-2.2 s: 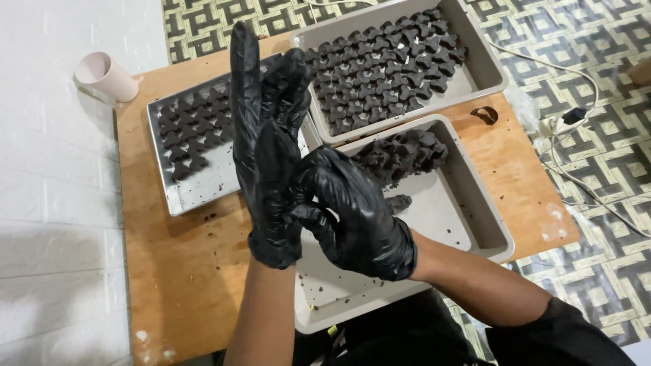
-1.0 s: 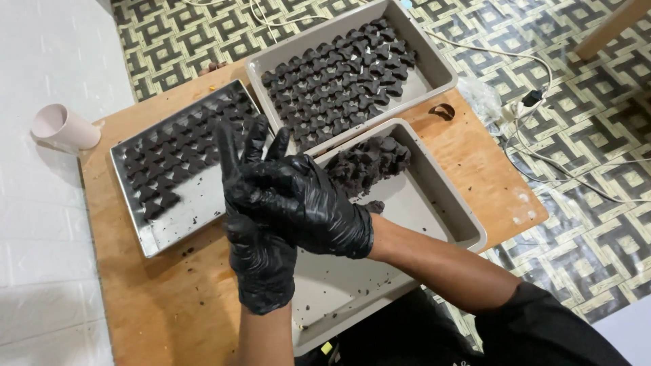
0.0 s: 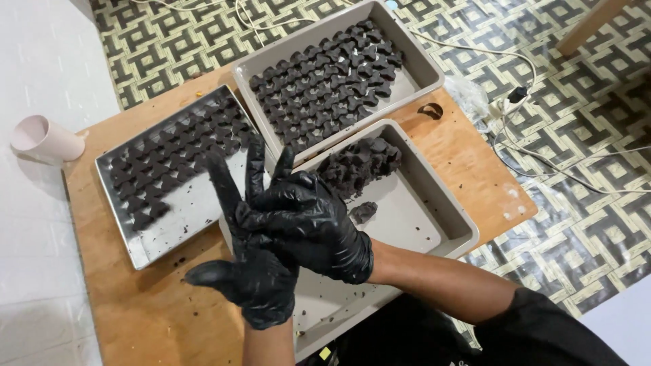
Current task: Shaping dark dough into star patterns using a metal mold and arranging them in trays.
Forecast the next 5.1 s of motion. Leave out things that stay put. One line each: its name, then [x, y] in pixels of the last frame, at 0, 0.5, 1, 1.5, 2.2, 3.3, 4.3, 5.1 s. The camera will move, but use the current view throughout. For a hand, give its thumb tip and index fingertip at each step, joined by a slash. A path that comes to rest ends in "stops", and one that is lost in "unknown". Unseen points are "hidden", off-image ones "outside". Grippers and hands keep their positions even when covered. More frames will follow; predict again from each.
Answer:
small three-lobed metal mold: [363, 212] [363, 212] [363, 212] [363, 212] [322, 239] [320, 244] [320, 239] [324, 240]
small piece of dark dough: [363, 211] [363, 211] [363, 211] [363, 211] [325, 238] stops
left hand: [195, 280]/[216, 164] [239, 213]/[259, 153] [230, 218]/[254, 166] [254, 205]/[240, 175] [325, 250]/[319, 240] [319, 247]/[311, 242] [320, 246]/[315, 241] [343, 275]/[321, 240]
right hand: [256, 238]/[244, 218] [271, 201]/[263, 165] [266, 231]/[265, 238] [296, 217]/[287, 199] [330, 227]/[310, 228] [327, 251]/[311, 228] [322, 243]/[308, 232] [344, 224]/[322, 213]

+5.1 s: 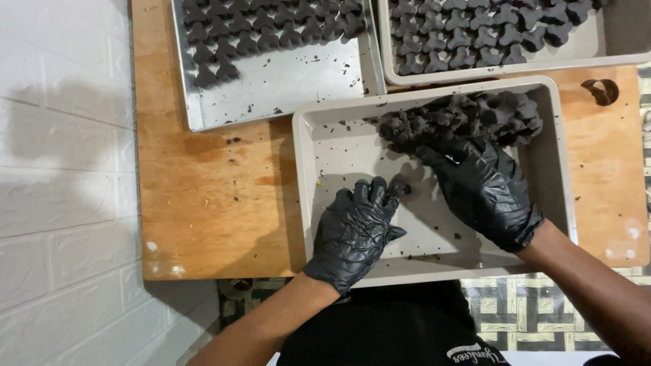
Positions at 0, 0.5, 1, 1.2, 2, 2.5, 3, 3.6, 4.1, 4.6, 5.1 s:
left hand: [408, 233]/[399, 187] [402, 237]/[383, 181] [393, 231]/[369, 176] [395, 236]/[374, 180] [379, 218]/[376, 169] [388, 217]/[385, 178] [403, 229]/[386, 188] [401, 246]/[388, 192] [387, 233]/[374, 190] [370, 203]/[370, 171] [385, 211]/[374, 175]
right hand: [437, 183]/[418, 158] [424, 198]/[397, 167] [400, 224]/[387, 188] [409, 216]/[400, 181] [399, 208]/[392, 179] [418, 190]/[409, 176] [420, 210]/[404, 200] [417, 223]/[406, 195] [411, 230]/[402, 176] [403, 236]/[386, 191] [408, 232]/[392, 184]

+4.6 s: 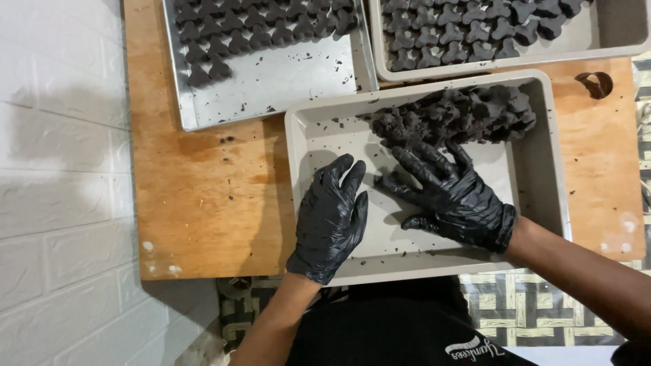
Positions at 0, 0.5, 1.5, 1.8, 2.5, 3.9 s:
small three-lobed metal mold: [386, 183] [388, 181] [389, 186] [390, 186] [391, 186] [347, 165]
left hand: [362, 198]/[362, 165] [378, 205]/[366, 170] [391, 193]/[377, 193] [396, 194]/[378, 196] [386, 199]/[373, 178] [349, 169]/[334, 161]
right hand: [396, 230]/[379, 185] [401, 226]/[384, 178] [407, 190]/[382, 167] [409, 199]/[385, 170] [401, 200]/[385, 179] [402, 194]/[386, 173]

